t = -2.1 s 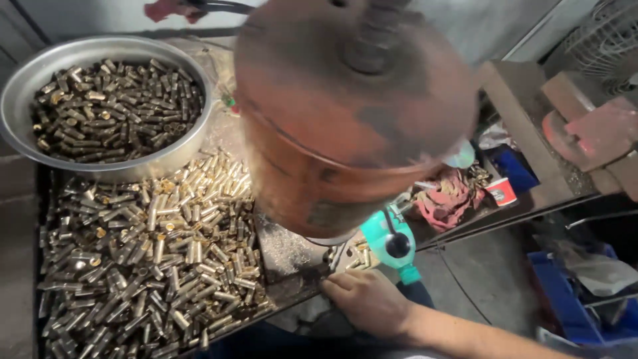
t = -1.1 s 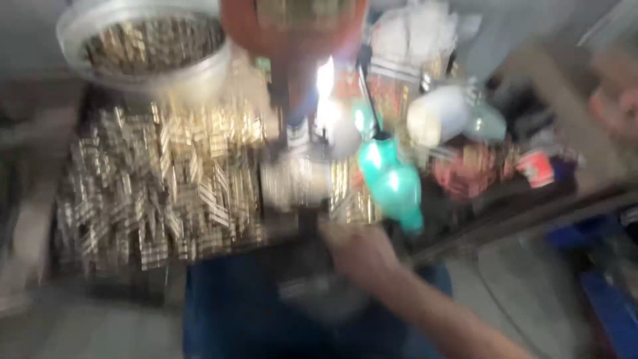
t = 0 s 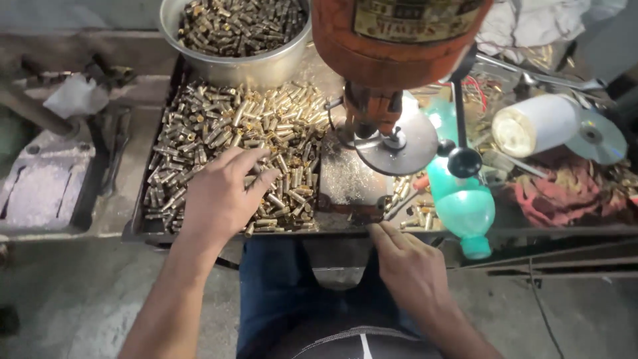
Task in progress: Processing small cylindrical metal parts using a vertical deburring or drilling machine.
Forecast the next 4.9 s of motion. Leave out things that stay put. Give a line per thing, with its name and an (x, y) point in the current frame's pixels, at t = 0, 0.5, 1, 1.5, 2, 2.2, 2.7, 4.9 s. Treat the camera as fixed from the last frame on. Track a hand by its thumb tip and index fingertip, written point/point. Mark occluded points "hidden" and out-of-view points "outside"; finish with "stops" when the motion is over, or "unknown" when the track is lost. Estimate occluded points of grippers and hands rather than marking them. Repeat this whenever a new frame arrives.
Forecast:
black ball-knob feed lever: (464, 160) (464, 160) (464, 160) (464, 160) (464, 160) (462, 173) (451, 176) (461, 166)
small brass cylinder: hidden hidden (304, 176) (333, 174) (316, 165) (324, 161) (345, 161) hidden
left hand: (277, 170)/(265, 151) (281, 161)/(283, 168) (303, 176)/(300, 169) (331, 182)/(327, 170) (315, 176)/(312, 163) (321, 169)/(317, 153) (345, 166)/(340, 157) unknown
right hand: (383, 247)/(372, 223) (337, 224)/(371, 233) (338, 233)/(369, 235) (376, 242)/(391, 231) (453, 197)/(477, 175) (509, 192)/(453, 146) (488, 170)/(435, 129) (495, 178)/(425, 130)

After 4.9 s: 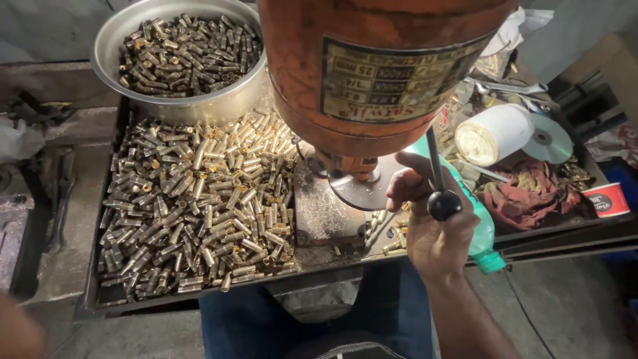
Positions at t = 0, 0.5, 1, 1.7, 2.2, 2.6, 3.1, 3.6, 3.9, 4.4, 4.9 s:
black ball-knob feed lever: (444, 202) (405, 213) (438, 209) (429, 208) (431, 208) (426, 209) (405, 195) (433, 209) stops
small brass cylinder: hidden hidden hidden hidden (310, 181) (321, 187) (322, 189) (321, 187) (231, 204) hidden hidden
right hand: (480, 223)/(405, 159) (431, 225)/(376, 166) (499, 227)/(404, 155) (483, 230)/(396, 159) (492, 229)/(399, 158) (462, 217)/(406, 160) (416, 192)/(414, 155) (461, 220)/(404, 157) (481, 232)/(401, 158) (473, 226)/(401, 159) (474, 229)/(397, 164)

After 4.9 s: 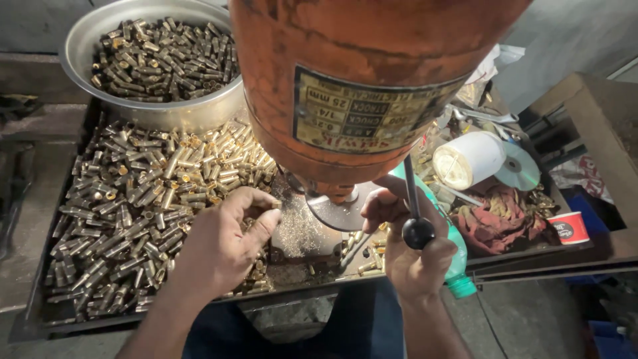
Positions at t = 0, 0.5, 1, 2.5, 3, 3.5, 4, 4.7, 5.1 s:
black ball-knob feed lever: (418, 229) (416, 230) (389, 214) (419, 230) (418, 228) (417, 228) (416, 227) (388, 210) (412, 229)
small brass cylinder: hidden hidden hidden hidden (297, 193) (297, 196) (304, 198) stops
left hand: (276, 215)/(274, 209) (303, 209)/(298, 195) (305, 208)/(299, 197) (275, 212)/(266, 205) (292, 205)/(293, 185) (296, 204)/(291, 190) (305, 206)/(298, 192) stops
right hand: (457, 250)/(384, 179) (453, 247)/(382, 182) (399, 214)/(398, 172) (455, 247)/(387, 190) (455, 247)/(385, 186) (469, 259)/(394, 170) (465, 261)/(387, 178) (397, 212)/(398, 168) (430, 233)/(387, 184)

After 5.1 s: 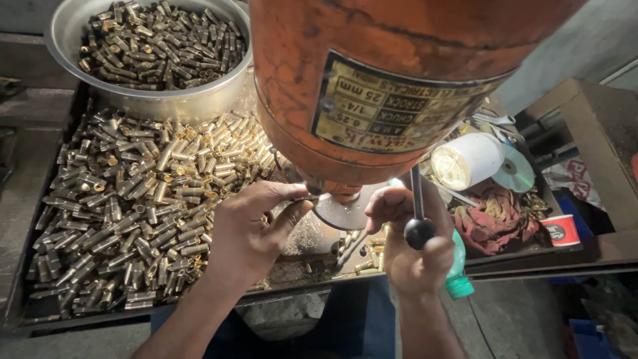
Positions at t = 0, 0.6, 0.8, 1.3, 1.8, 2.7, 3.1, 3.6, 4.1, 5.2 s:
black ball-knob feed lever: (419, 230) (425, 231) (423, 232) (425, 230) (399, 216) (426, 227) (427, 227) (427, 228) (409, 222) (429, 229)
small brass cylinder: hidden hidden hidden hidden hidden hidden hidden (299, 195) (315, 197) hidden
left hand: (307, 205)/(304, 190) (266, 233)/(258, 226) (267, 225)/(263, 215) (303, 207)/(303, 190) (310, 204)/(305, 191) (253, 201)/(256, 201) (244, 247)/(257, 249) (295, 209)/(292, 197) (312, 204)/(305, 190) (243, 182)/(245, 177)
right hand: (439, 236)/(393, 184) (463, 251)/(402, 173) (462, 252)/(403, 174) (463, 250)/(398, 178) (414, 220)/(407, 174) (466, 245)/(402, 169) (465, 246)/(401, 171) (465, 248)/(402, 176) (428, 227)/(407, 169) (471, 252)/(400, 179)

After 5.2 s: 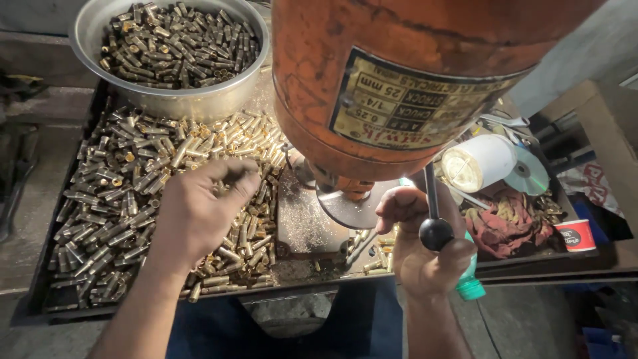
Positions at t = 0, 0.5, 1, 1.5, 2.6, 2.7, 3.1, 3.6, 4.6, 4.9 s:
black ball-knob feed lever: (436, 230) (435, 231) (435, 230) (434, 232) (429, 230) (433, 230) (435, 227) (435, 229) (411, 220) (403, 212)
small brass cylinder: hidden hidden (290, 201) (320, 196) (320, 198) (314, 197) hidden hidden hidden hidden
left hand: (251, 182)/(252, 176) (258, 204)/(246, 203) (289, 196)/(282, 201) (315, 204)/(310, 190) (316, 206)/(313, 193) (311, 206)/(309, 191) (269, 211)/(272, 204) (266, 228)/(266, 225) (316, 203)/(313, 187) (315, 204)/(313, 188)
right hand: (477, 254)/(407, 180) (476, 253)/(408, 180) (478, 253)/(404, 180) (482, 262)/(406, 175) (441, 231)/(407, 177) (468, 248)/(407, 175) (478, 250)/(409, 170) (478, 251)/(408, 172) (428, 222)/(406, 175) (416, 214)/(409, 176)

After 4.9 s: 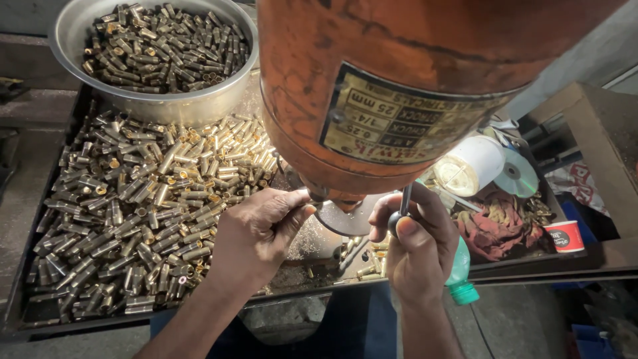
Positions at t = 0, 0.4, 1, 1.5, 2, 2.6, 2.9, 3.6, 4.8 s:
black ball-knob feed lever: (399, 219) (421, 235) (432, 236) (431, 235) (434, 237) (409, 226) (405, 223) (420, 233) (435, 242)
small brass cylinder: hidden hidden hidden (264, 246) (308, 200) (318, 204) (320, 204) (320, 203) hidden
left hand: (310, 211)/(307, 195) (307, 211)/(306, 193) (248, 264)/(264, 247) (253, 257)/(267, 239) (302, 208)/(303, 190) (316, 209)/(311, 195) (315, 209)/(311, 195) (314, 210)/(311, 195) (216, 145)/(217, 154)
right hand: (411, 222)/(404, 182) (438, 235)/(398, 187) (475, 259)/(407, 181) (473, 258)/(408, 175) (477, 259)/(409, 178) (426, 229)/(407, 179) (419, 225)/(406, 182) (435, 233)/(401, 186) (475, 261)/(410, 183)

